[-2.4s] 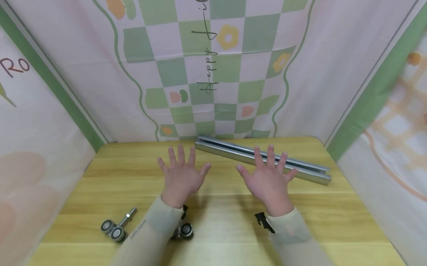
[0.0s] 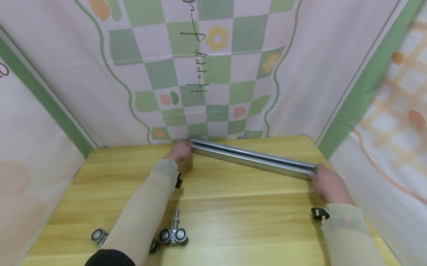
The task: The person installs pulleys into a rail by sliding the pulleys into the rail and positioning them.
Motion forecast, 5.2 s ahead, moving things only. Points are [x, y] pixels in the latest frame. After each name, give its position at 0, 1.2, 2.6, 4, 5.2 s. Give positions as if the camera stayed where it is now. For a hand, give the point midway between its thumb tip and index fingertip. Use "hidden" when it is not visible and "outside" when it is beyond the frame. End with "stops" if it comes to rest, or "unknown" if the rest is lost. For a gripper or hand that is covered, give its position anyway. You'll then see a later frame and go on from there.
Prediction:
long silver metal rail: [251, 159] [237, 157] [212, 158] [202, 160] [202, 160]
left hand: [200, 148] [186, 154] [160, 161] [150, 165] [153, 174]
right hand: [322, 172] [305, 160] [279, 156] [269, 156] [202, 207]

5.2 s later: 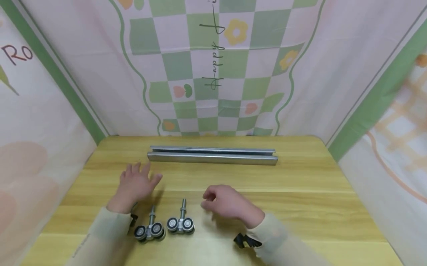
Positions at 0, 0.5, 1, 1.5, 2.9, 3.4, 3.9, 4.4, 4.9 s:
four-wheel metal pulley with bolt: [181, 222] [181, 222] [181, 221] [181, 220] [188, 220] [201, 220] [208, 218] [214, 219] [215, 218]
right hand: [212, 201] [194, 207] [190, 206] [190, 207] [198, 207] [208, 207] [213, 203] [220, 201] [224, 205]

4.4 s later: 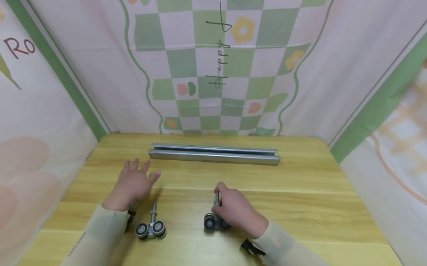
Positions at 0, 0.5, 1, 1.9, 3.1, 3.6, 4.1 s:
four-wheel metal pulley with bolt: [216, 219] [217, 217] [218, 217] [218, 217] [222, 215] [229, 208] [240, 198]
right hand: [222, 200] [227, 205] [229, 212] [229, 212] [234, 211] [241, 203] [252, 191]

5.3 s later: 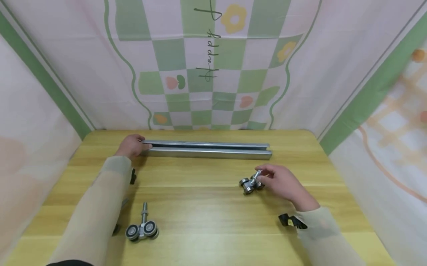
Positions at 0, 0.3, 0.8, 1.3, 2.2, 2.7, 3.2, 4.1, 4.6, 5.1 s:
four-wheel metal pulley with bolt: [252, 184] [251, 183] [254, 182] [265, 177] [286, 165] [291, 156] [284, 151] [279, 152] [276, 151] [274, 150]
right hand: [265, 174] [264, 175] [267, 172] [278, 167] [301, 155] [306, 145] [298, 140] [290, 142] [285, 142] [283, 141]

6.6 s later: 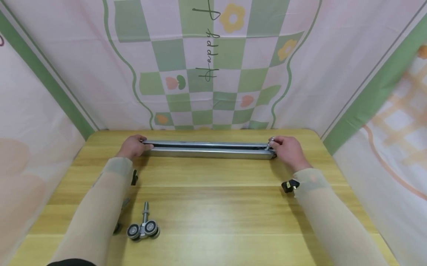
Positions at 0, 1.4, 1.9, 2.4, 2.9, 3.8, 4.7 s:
four-wheel metal pulley with bolt: [270, 146] [243, 144] [233, 144] [222, 144] [213, 143] [191, 143] [173, 141]
right hand: [279, 140] [251, 142] [241, 142] [230, 143] [220, 142] [198, 141] [182, 142]

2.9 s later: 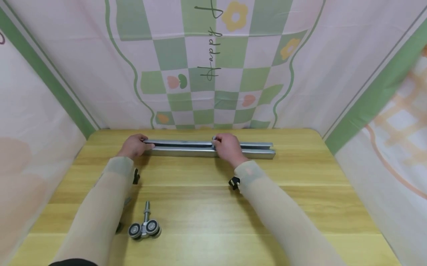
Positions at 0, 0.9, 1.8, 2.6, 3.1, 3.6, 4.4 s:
four-wheel metal pulley with bolt: [214, 143] [192, 142] [175, 141] [168, 142] [160, 142] [153, 142] [150, 140]
right hand: [222, 142] [200, 141] [183, 141] [180, 144] [173, 144] [167, 145] [166, 147]

